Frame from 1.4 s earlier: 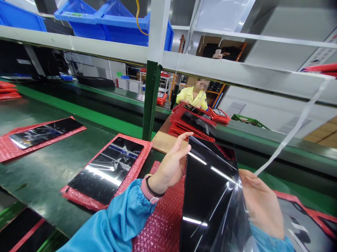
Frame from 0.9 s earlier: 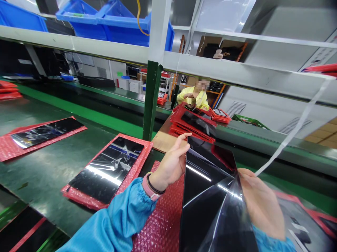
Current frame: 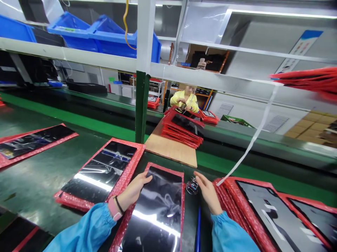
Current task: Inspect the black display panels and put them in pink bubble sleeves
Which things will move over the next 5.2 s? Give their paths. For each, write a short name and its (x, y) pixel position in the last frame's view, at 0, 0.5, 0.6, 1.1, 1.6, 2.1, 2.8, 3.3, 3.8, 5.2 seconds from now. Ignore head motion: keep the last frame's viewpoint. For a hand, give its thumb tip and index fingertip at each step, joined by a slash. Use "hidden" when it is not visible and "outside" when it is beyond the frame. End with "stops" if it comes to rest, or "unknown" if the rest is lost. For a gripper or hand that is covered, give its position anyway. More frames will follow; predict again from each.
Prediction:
black display panel with clear film: (156, 213) (152, 217) (150, 214) (142, 216) (116, 195) (90, 174) (99, 172) stops
pink bubble sleeve: (155, 212) (155, 212) (152, 211) (147, 212) (121, 194) (97, 177) (102, 174) stops
black display panel with clear film: hidden hidden hidden hidden (171, 220) (171, 220) (155, 213) (157, 215) (187, 167) (212, 157)
left hand: (157, 177)/(157, 173) (150, 181)/(148, 167) (143, 191)/(140, 176) (140, 198)/(139, 193) unknown
right hand: (195, 173)/(195, 172) (197, 179)/(197, 172) (187, 195)/(184, 186) (166, 233)/(157, 217) (176, 214)/(171, 203) (185, 203)/(181, 196) (193, 201)/(186, 193) (177, 198)/(174, 186) (214, 181)/(212, 168) (254, 175)/(230, 158)

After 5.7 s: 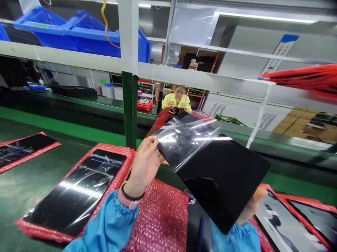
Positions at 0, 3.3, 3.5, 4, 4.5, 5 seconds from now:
black display panel with clear film: (216, 172) (166, 180) (166, 181) (173, 195) (176, 194) (177, 192)
right hand: (263, 184)/(246, 166) (198, 240)/(188, 218) (198, 245)/(185, 211) (206, 200)/(194, 181) (190, 192)/(193, 171) (183, 205)/(193, 174)

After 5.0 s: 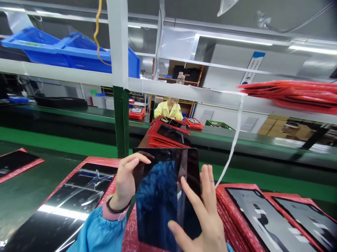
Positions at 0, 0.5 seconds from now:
black display panel with clear film: (167, 200) (182, 204)
left hand: (140, 158)/(150, 163) (158, 176)/(161, 162)
right hand: (173, 212)/(180, 180) (206, 194)/(204, 197)

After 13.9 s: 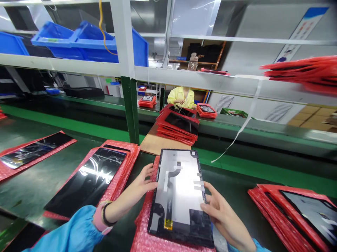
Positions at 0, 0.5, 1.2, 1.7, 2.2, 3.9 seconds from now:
black display panel with silver back and ribbon cable: (180, 196) (182, 169) (180, 159) (180, 162) (179, 159) (210, 161)
blue pen: (217, 225) (217, 225) (227, 188) (221, 195) (234, 192) (254, 194)
left hand: (159, 181)/(158, 164) (174, 164)/(173, 153) (170, 147)/(169, 138) (170, 150)/(167, 140) (170, 148)/(167, 142) (169, 143)/(168, 148)
right hand: (199, 200)/(195, 180) (224, 237)/(206, 225) (213, 175)/(207, 174) (206, 176)/(214, 196) (207, 171)/(213, 189) (240, 176)/(217, 161)

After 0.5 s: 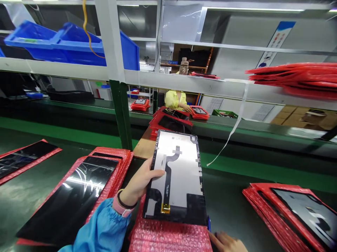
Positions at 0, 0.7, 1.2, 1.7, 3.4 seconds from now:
black display panel with silver back and ribbon cable: (176, 176) (174, 165) (174, 169) (173, 165) (204, 166)
blue pen: (209, 224) (222, 194) (216, 202) (229, 197) (248, 198)
left hand: (167, 171)/(167, 159) (163, 153)/(163, 144) (164, 156)/(161, 145) (163, 154)/(160, 148) (162, 150)/(161, 154)
right hand: (222, 244)/(204, 233) (207, 181)/(202, 180) (200, 183)/(210, 204) (202, 176)/(209, 195) (234, 180)/(211, 165)

